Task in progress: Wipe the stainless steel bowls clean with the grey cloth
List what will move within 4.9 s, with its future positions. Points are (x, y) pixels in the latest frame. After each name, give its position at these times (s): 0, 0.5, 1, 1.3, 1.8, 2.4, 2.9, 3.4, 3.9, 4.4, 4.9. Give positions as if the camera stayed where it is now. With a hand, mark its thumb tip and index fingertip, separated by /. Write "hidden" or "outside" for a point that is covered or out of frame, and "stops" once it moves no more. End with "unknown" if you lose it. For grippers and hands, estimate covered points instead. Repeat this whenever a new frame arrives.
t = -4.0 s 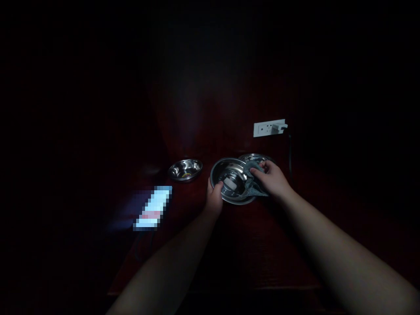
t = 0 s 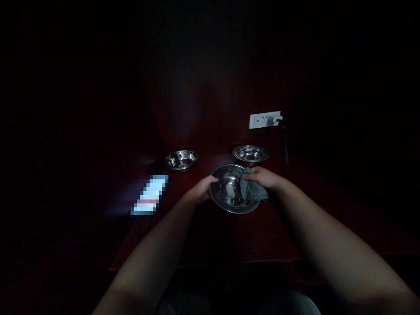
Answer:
stainless steel bowl with a sticker: (234, 188) (230, 174) (230, 178) (233, 190) (232, 171) (227, 170) stops
grey cloth: (253, 186) (246, 181) (247, 184) (255, 193) (247, 180) (243, 181) stops
left hand: (218, 179)/(225, 182) (224, 175)/(219, 165) (219, 184)/(223, 176) (218, 187)/(224, 188) (222, 173)/(218, 163) (221, 174)/(215, 165) (220, 177)/(221, 170) (221, 174)/(220, 168) stops
right hand: (241, 178)/(241, 180) (242, 171)/(241, 173) (241, 176)/(240, 177) (243, 182)/(243, 184) (245, 169)/(243, 171) (240, 171)/(242, 177) stops

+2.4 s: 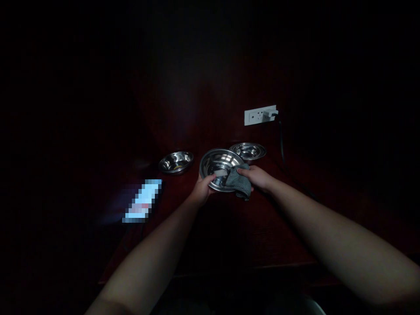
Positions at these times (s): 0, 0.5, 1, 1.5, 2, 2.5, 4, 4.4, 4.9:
left hand: (216, 175)/(210, 166) (215, 178)/(216, 171) (215, 176)/(215, 169) (216, 175)/(214, 169) (216, 174)/(214, 169) (216, 174)/(214, 169) (216, 176)/(213, 169) (216, 182)/(216, 172) (216, 185)/(219, 173)

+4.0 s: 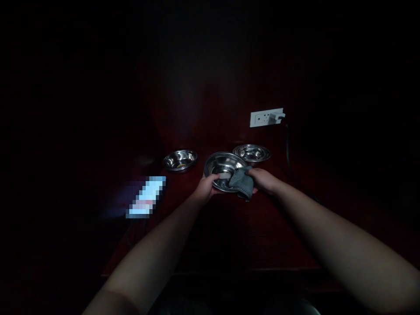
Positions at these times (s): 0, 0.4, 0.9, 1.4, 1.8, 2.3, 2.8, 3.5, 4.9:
left hand: (221, 176)/(217, 168) (220, 182)/(220, 172) (220, 185)/(223, 173) (221, 176)/(218, 168) (221, 174)/(217, 165) (221, 174)/(221, 169) (220, 178)/(222, 173) (213, 167)/(221, 165) (212, 165)/(222, 164)

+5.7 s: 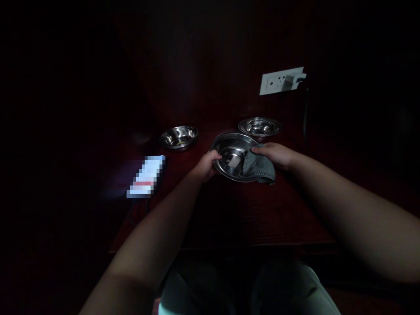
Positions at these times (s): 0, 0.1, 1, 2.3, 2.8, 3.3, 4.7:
left hand: (220, 157)/(226, 152) (220, 157)/(227, 153) (218, 141)/(230, 142) (217, 141)/(230, 142) (212, 139)/(222, 134) (219, 142)/(231, 140) (223, 145)/(232, 143)
right hand: (250, 152)/(249, 155) (250, 152)/(249, 155) (250, 151)/(250, 153) (252, 150)/(251, 151) (253, 144)/(252, 146) (252, 145)/(251, 147) (250, 148)/(249, 149)

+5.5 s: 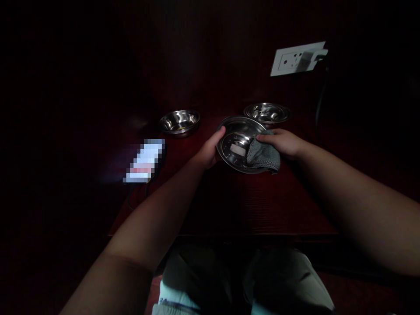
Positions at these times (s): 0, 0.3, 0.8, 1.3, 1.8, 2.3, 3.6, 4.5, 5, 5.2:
grey cloth: (263, 154) (263, 153) (263, 152) (263, 146) (261, 148) (262, 150) (262, 148) stops
right hand: (256, 138)/(255, 139) (255, 137)/(254, 138) (255, 137)/(254, 138) (263, 127)/(257, 131) (257, 132)/(253, 134) (256, 133)/(253, 137) (258, 136)/(260, 139) (255, 137)/(255, 132) stops

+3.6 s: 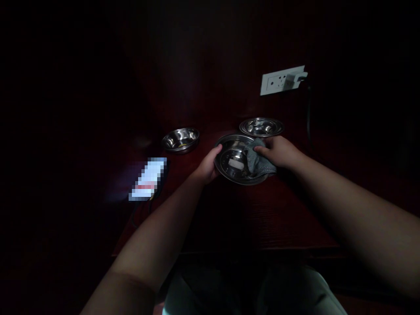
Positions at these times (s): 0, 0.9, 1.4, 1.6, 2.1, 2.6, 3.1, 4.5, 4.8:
left hand: (221, 146)/(233, 149) (222, 147)/(233, 151) (222, 148)/(235, 151) (219, 146)/(233, 148) (218, 144)/(231, 144) (223, 147)/(230, 144) (220, 146)/(233, 150) (215, 144)/(233, 148) (224, 151)/(223, 143)
right hand: (255, 149)/(257, 152) (252, 151)/(252, 145) (252, 149)/(250, 146) (252, 148)/(249, 146) (253, 147)/(251, 145) (254, 146)/(251, 144) (253, 146)/(250, 144) stops

